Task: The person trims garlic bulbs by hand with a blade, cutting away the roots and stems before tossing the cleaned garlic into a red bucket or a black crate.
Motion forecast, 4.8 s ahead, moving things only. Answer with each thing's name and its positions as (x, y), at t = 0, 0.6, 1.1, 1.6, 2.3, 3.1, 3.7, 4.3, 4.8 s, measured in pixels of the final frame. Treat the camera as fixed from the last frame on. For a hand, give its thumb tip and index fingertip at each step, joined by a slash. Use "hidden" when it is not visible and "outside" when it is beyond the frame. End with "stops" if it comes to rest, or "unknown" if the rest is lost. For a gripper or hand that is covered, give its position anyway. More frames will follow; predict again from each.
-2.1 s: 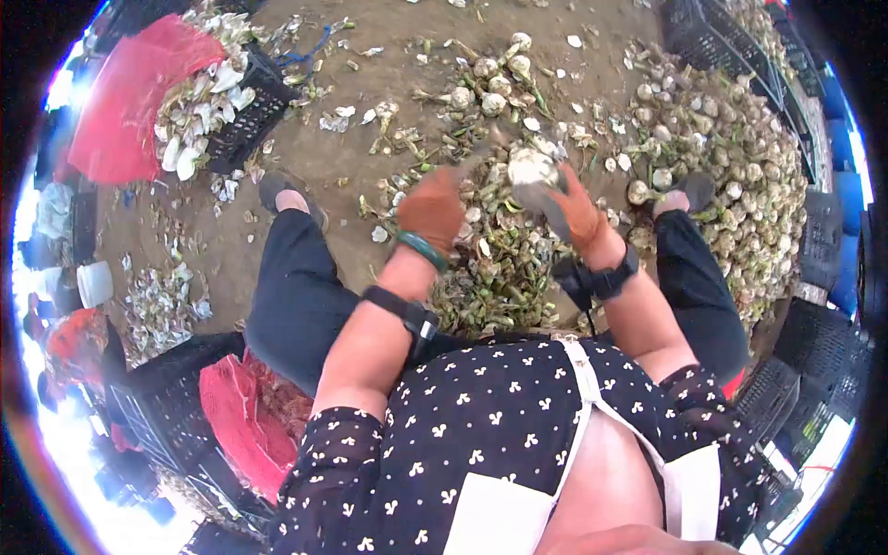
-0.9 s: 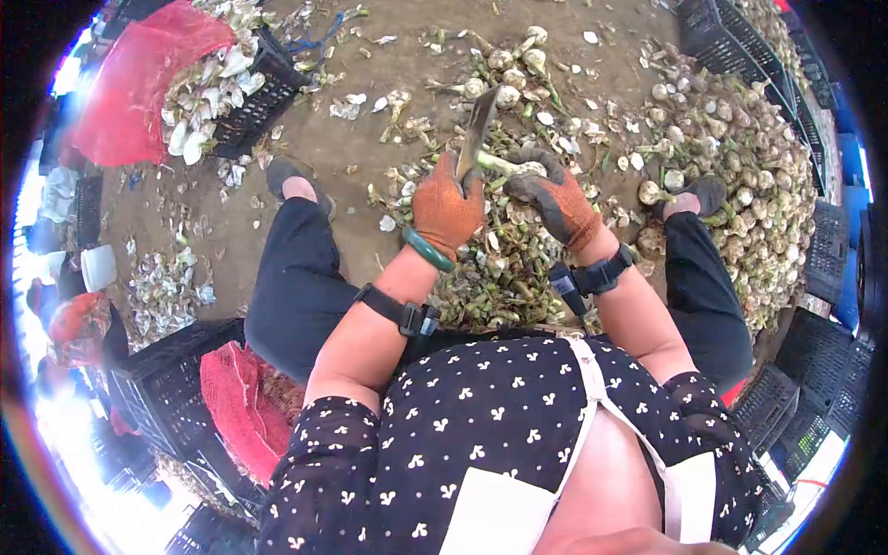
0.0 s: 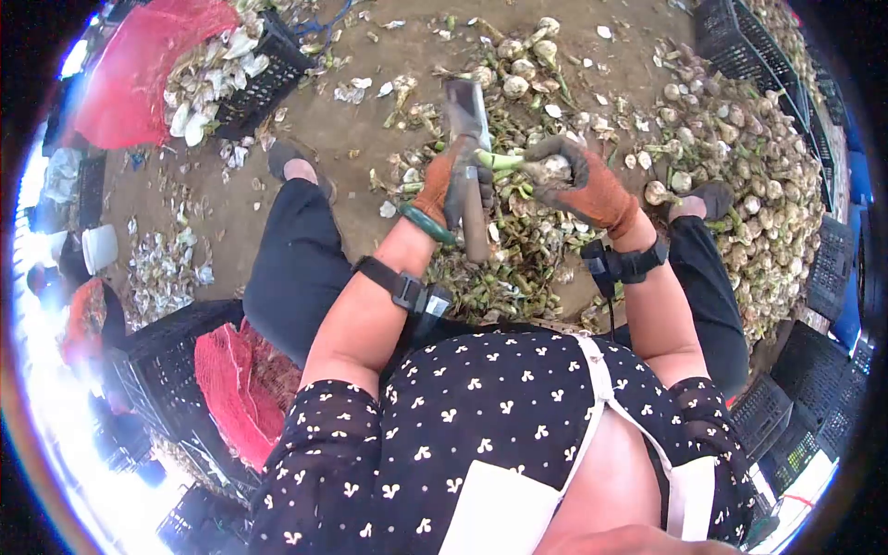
cleaver with wooden handle: (469, 146) (423, 168) (432, 166) (463, 136) (448, 145) (474, 160) (487, 168) (492, 167) (574, 189)
garlic bulb: (551, 172) (844, 217) hidden hidden hidden hidden hidden hidden hidden
garlic bulb: (515, 86) (515, 86) (510, 76) (549, 116) (550, 163) (519, 183) (797, 159) hidden hidden
garlic bulb: (523, 68) (523, 68) (523, 68) (523, 68) (523, 68) (523, 68) (523, 68) (532, 94) (552, 158)
left hand: (465, 136)/(479, 153) (441, 187)/(431, 183) (446, 187)/(440, 183) (460, 163)/(452, 151) (431, 179)/(426, 164) (476, 177)/(470, 167) (470, 182)/(464, 175) (467, 185)/(463, 177) (522, 197)/(531, 178)
right hand: (545, 192)/(537, 156) (787, 154)/(774, 125) (505, 92)/(539, 80) (539, 139)/(547, 114) (546, 183)/(544, 144) (511, 194)/(530, 185) (666, 86)/(668, 75) (536, 107)/(542, 80) (546, 195)/(532, 168)

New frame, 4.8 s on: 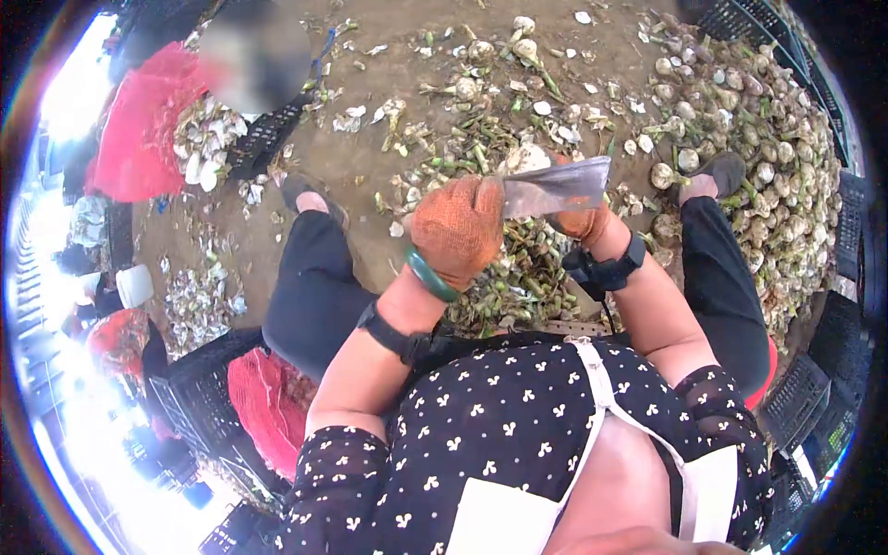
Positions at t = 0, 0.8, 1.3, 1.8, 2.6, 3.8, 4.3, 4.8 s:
cleaver with wooden handle: (541, 190) (454, 162) (494, 164) (495, 159) (497, 148) (463, 164) (459, 171) (460, 174)
garlic bulb: (524, 49) (524, 49) (524, 49) (524, 49) (535, 132) (509, 174) hidden hidden
left hand: (490, 206)/(493, 187) (457, 191)/(445, 192) (482, 186)/(476, 174) (478, 195)/(475, 187) (472, 176)/(467, 160) (456, 189)/(448, 178) (448, 197)/(445, 193) (449, 199)/(445, 193)
right hand: (523, 199)/(505, 174) (512, 166)/(534, 146) (517, 175)/(544, 168) (590, 41)/(600, 43) (527, 146)/(532, 134) (501, 179)/(525, 168) (682, 59)/(651, 40) (469, 96)/(485, 68)

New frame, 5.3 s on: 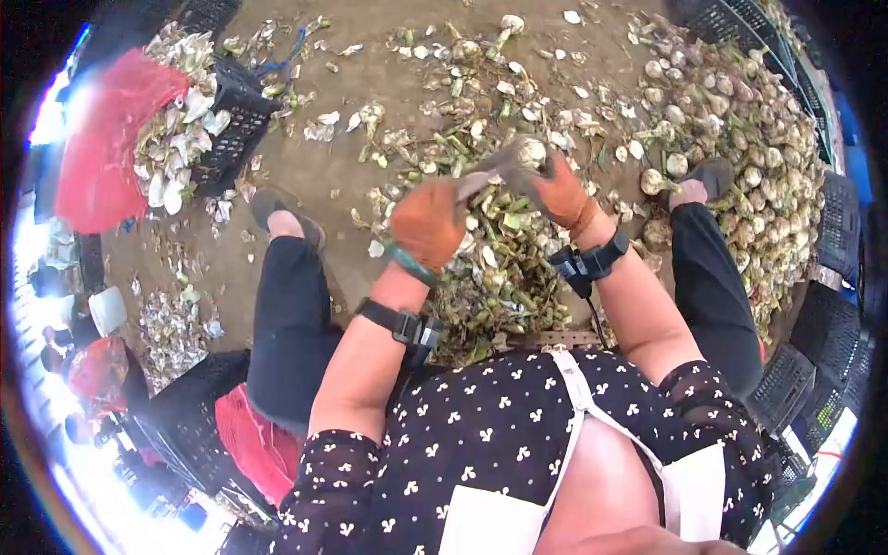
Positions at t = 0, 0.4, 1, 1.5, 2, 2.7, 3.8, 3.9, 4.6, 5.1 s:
cleaver with wooden handle: (483, 175) (479, 190) (425, 168) (463, 161) (383, 106) (462, 119) (568, 251) (562, 250) (422, 186) (455, 221)
garlic bulb: (530, 153) (532, 177) (491, 155) (512, 149) hidden hidden hidden hidden hidden hidden
garlic bulb: (372, 114) (372, 114) (372, 114) (372, 114) hidden hidden (546, 202) (542, 204) (511, 196) (496, 214)
garlic bulb: (512, 25) (512, 25) (512, 25) (512, 25) (512, 25) (498, 86) (512, 131) stops
left hand: (457, 206)/(450, 189) (456, 223)/(456, 210) (430, 195)/(416, 191) (453, 193)/(445, 186) (381, 131)/(369, 121) (470, 133)/(461, 140) (518, 251)/(521, 242) (517, 255)/(519, 246) (433, 227)/(416, 219) (452, 250)/(440, 232)
right hand: (515, 172)/(505, 152) (516, 200)/(513, 181) (485, 164)/(510, 142) (499, 150)/(514, 149) (549, 47)/(554, 41) (504, 130)/(496, 114) (537, 240)/(526, 223) (538, 242)/(527, 226) (495, 218)/(517, 181) (488, 221)/(513, 206)

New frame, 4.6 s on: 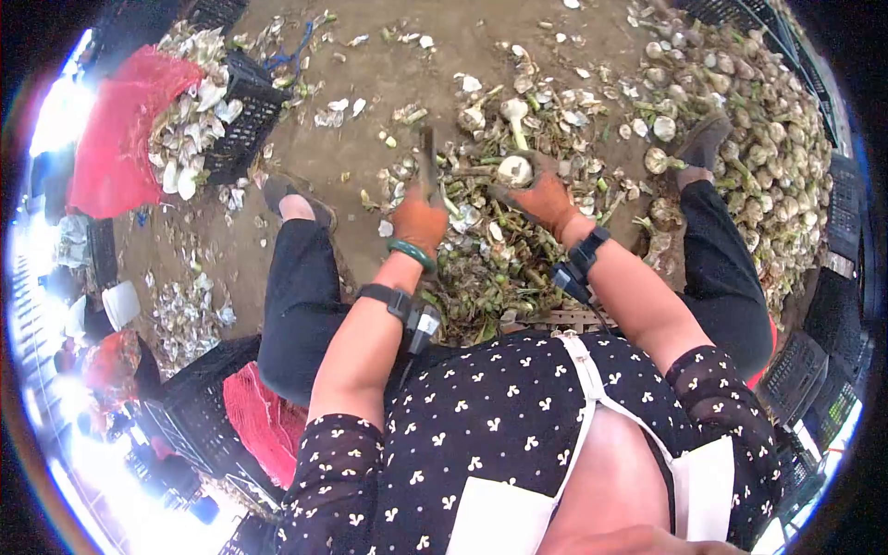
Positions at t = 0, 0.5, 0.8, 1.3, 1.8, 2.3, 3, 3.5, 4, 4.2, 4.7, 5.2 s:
cleaver with wooden handle: (427, 162) (463, 199) (458, 205) (461, 203) (512, 179) hidden hidden (454, 186) (458, 184) (465, 189) (468, 186) (469, 193)
garlic bulb: (515, 171) (502, 191) (664, 72) hidden hidden hidden hidden hidden hidden hidden hidden hidden
garlic bulb: (515, 110) (515, 110) (515, 110) (511, 117) (514, 158) (512, 163) (491, 168) (496, 165) (495, 167) (512, 168) (545, 135) hidden
left hand: (439, 202)/(423, 195) (459, 228)/(448, 210) (452, 231)/(442, 217) (451, 231)/(442, 211) (473, 197)/(473, 181) (423, 215)/(418, 208) (451, 210)/(442, 200) (454, 219)/(445, 210) (455, 218)/(447, 213) (456, 223)/(448, 216) (457, 224)/(449, 221) (457, 221)/(449, 213)
right hand: (498, 190)/(520, 155) (494, 197)/(520, 184) (618, 91)/(600, 77) (512, 133)/(533, 109) (507, 180)/(498, 172) (505, 180)/(502, 159) (477, 180)/(506, 171) (482, 170)/(505, 168) (486, 181)/(509, 167) (498, 176)/(522, 171) (547, 142)/(554, 139) (483, 124)/(473, 95)

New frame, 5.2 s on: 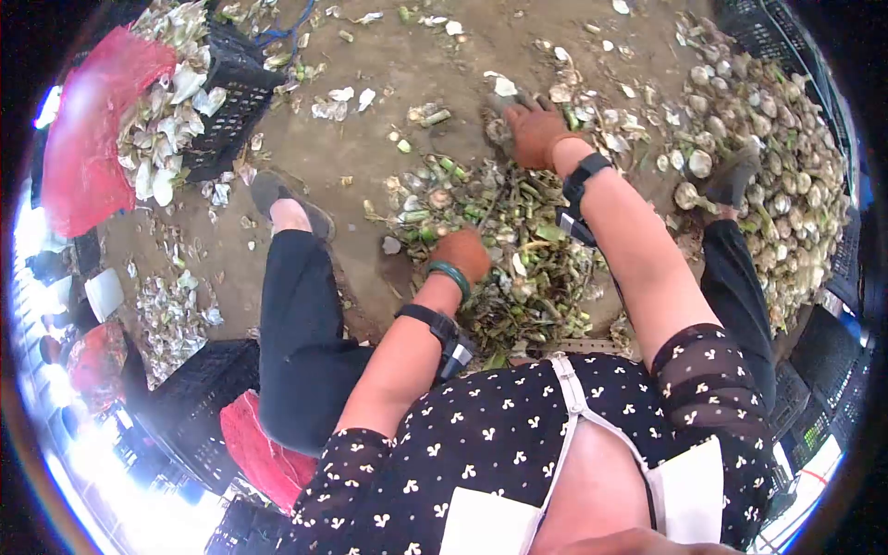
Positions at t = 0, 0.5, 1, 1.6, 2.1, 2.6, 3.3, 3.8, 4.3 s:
cleaver with wooden handle: (490, 215) (480, 199) (558, 208) (453, 181) (501, 196) (493, 196) (272, 530) hidden (167, 219)
garlic bulb: (501, 132) (552, 166) (552, 184) (559, 168) (549, 189) hidden hidden hidden hidden
left hand: (475, 248)/(465, 235) (479, 234)/(472, 227) (516, 227)/(516, 211) (463, 216)/(447, 207) (493, 225)/(481, 209) (492, 245)/(479, 240) (271, 540)/(288, 523) unknown
right hand: (516, 140)/(507, 103) (548, 184)/(564, 151) (538, 215)/(540, 202) (534, 193)/(561, 145) (538, 197)/(564, 178) (856, 271)/(845, 240) unknown

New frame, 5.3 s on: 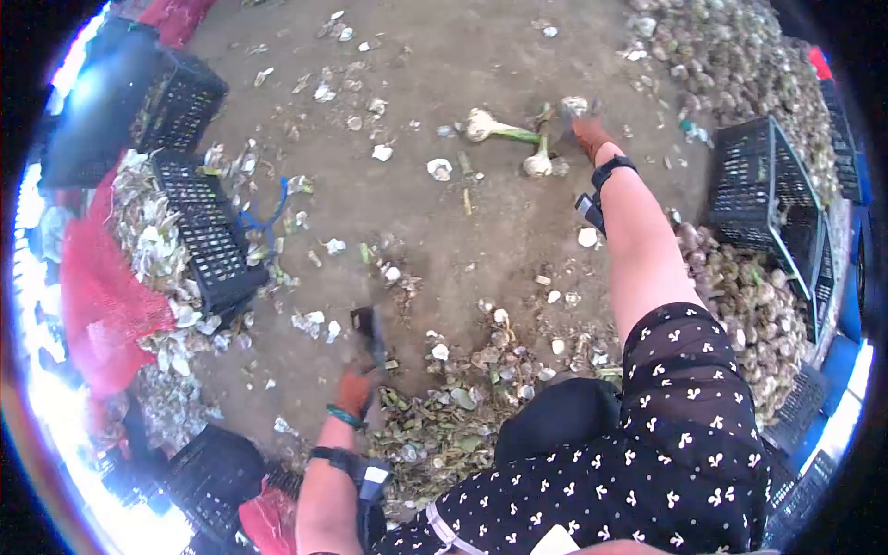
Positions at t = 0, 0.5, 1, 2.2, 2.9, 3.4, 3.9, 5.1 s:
cleaver with wooden handle: (368, 340) (403, 371) (463, 285) (522, 303) (505, 338) (433, 314) (461, 316) (449, 304)
large garlic bulb with green stem: (480, 125) (469, 170) (517, 260) (507, 280) (504, 316) (521, 297) (536, 306) hidden
garlic bulb with long stem: (537, 164) (567, 174) (575, 279) stops
garlic bulb: (574, 107) (488, 149) hidden (509, 257) (509, 257) (509, 257) (509, 257) (514, 272)
left hand: (382, 374)/(378, 360) (414, 393)/(410, 383) (464, 320)/(449, 309) (485, 328)/(483, 303) (480, 363)/(473, 341) (443, 341)/(427, 328) (460, 345)/(445, 332) (454, 342)/(439, 332)
right hand: (568, 125)/(576, 114) (497, 191)/(491, 166) (532, 309)/(537, 270) (508, 309)/(492, 291) (512, 337)/(501, 324) (521, 317)/(513, 281) (546, 310)/(521, 290) (517, 297)/(526, 253)

